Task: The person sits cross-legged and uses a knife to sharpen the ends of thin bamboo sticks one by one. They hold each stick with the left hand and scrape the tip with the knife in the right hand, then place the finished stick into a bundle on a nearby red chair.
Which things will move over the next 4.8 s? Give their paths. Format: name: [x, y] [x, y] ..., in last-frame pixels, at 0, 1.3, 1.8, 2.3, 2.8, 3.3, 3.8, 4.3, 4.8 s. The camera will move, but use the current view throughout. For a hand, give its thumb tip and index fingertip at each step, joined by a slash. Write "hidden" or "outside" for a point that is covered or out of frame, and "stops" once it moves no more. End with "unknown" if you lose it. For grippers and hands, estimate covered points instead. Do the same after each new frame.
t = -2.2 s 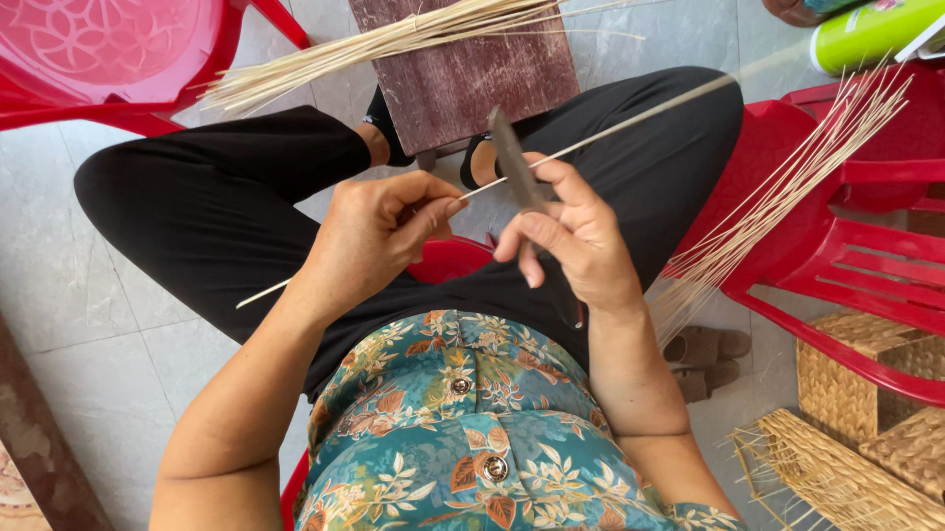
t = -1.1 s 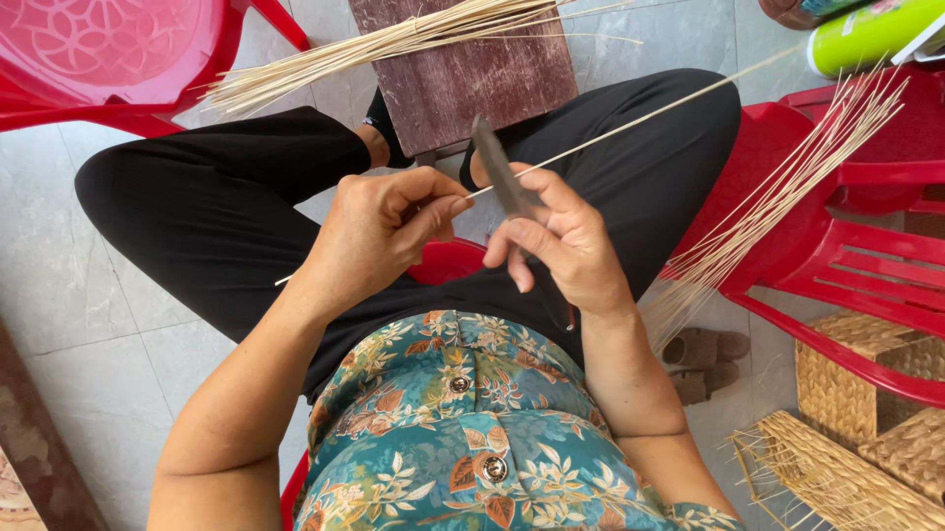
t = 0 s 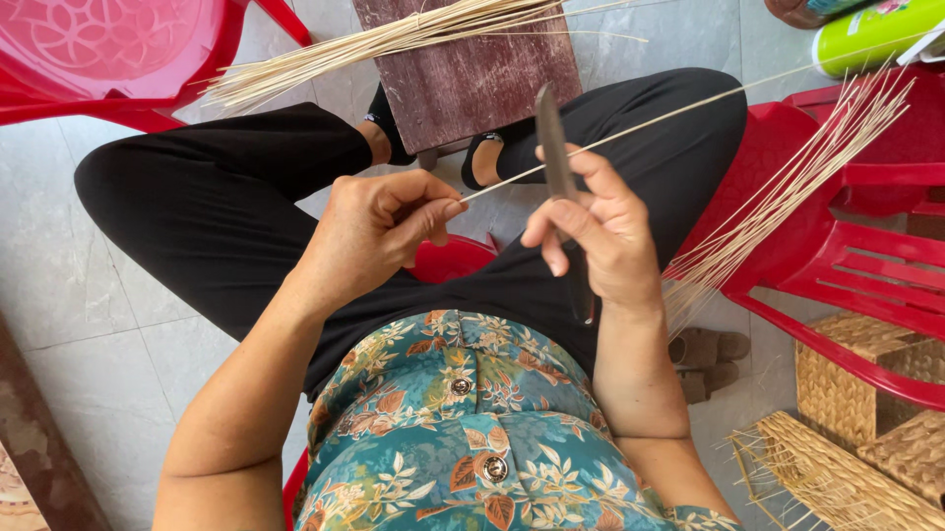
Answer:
knife with dark handle: [565, 207] [519, 220] [512, 220] [521, 220] [498, 232] [583, 194] [537, 212] [510, 225] [529, 214]
single thin bamboo stick: [650, 121] [690, 127] [685, 85] [684, 108] [668, 117] [647, 120] [666, 122] [683, 142] [657, 127]
left hand: [456, 203]/[454, 206] [461, 195]/[469, 194] [465, 194]/[476, 191] [465, 195]/[476, 195] [461, 198]/[468, 195] [429, 206]/[444, 209] [438, 197]/[447, 194] [466, 198]/[460, 185] [429, 209]/[428, 221]
right hand: [558, 203]/[548, 151] [518, 225]/[508, 170] [502, 220]/[488, 171] [519, 221]/[511, 166] [487, 234]/[477, 172] [577, 189]/[576, 128] [532, 214]/[526, 157] [504, 228]/[490, 170] [525, 213]/[512, 163]

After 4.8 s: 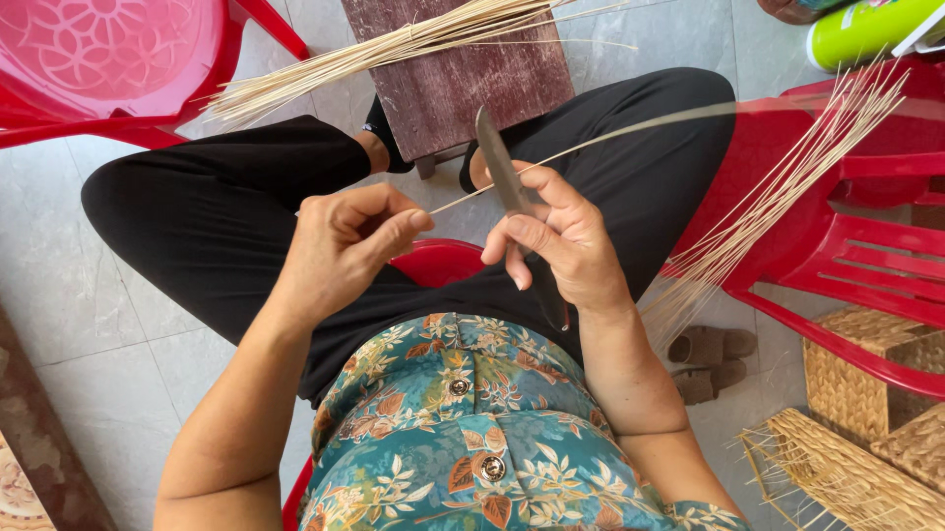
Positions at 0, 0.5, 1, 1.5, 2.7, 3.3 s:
knife with dark handle: [520, 218] [539, 207] [550, 198] [759, 244] [732, 277] [710, 214]
single thin bamboo stick: [642, 125] [552, 151] [579, 135] hidden hidden hidden
left hand: [420, 217]/[420, 229] [338, 233]/[330, 202] [408, 216]/[423, 210] [238, 192]/[257, 192] [579, 273]/[598, 235] [564, 267]/[576, 243]
right hand: [515, 218]/[500, 168] [530, 201]/[518, 155] [547, 204]/[535, 149] [783, 217]/[798, 182] [732, 264]/[734, 257] [729, 194]/[735, 185]

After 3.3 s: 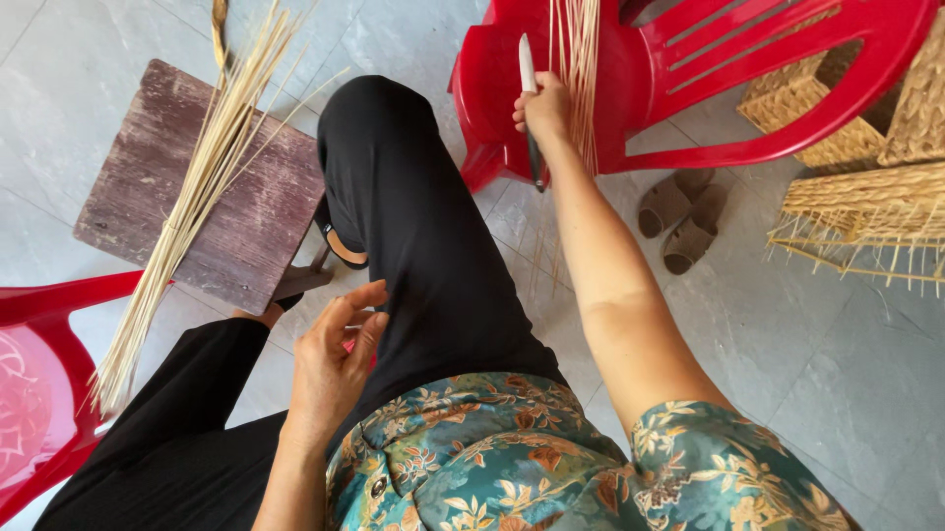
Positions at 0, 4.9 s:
knife with dark handle: [532, 112] [515, 101]
loose bundle of bamboo sticks: [579, 66] [153, 113]
left hand: [382, 316]/[379, 287] [164, 174]/[192, 173]

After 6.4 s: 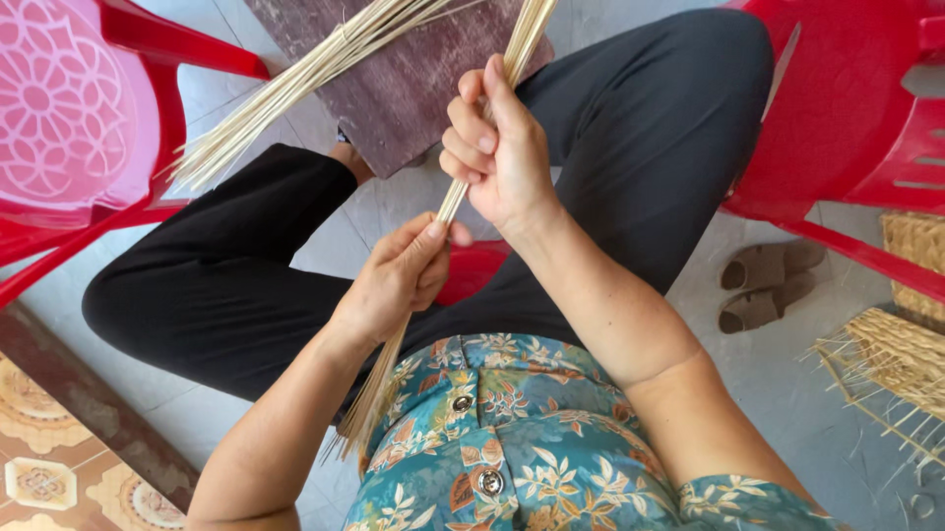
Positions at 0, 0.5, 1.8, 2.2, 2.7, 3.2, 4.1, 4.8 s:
loose bundle of bamboo sticks: [480, 140] [500, 142] [556, 109] [568, 152] outside outside outside [449, 68]
left hand: [436, 225]/[462, 246] [346, 292]/[360, 321] [456, 225]/[478, 240] [442, 239]/[451, 272] outside/[66, 220] outside [25, 332]/[111, 325] [491, 183]/[474, 159]
right hand: [503, 59]/[474, 97] outside [534, 73]/[503, 126] outside unknown

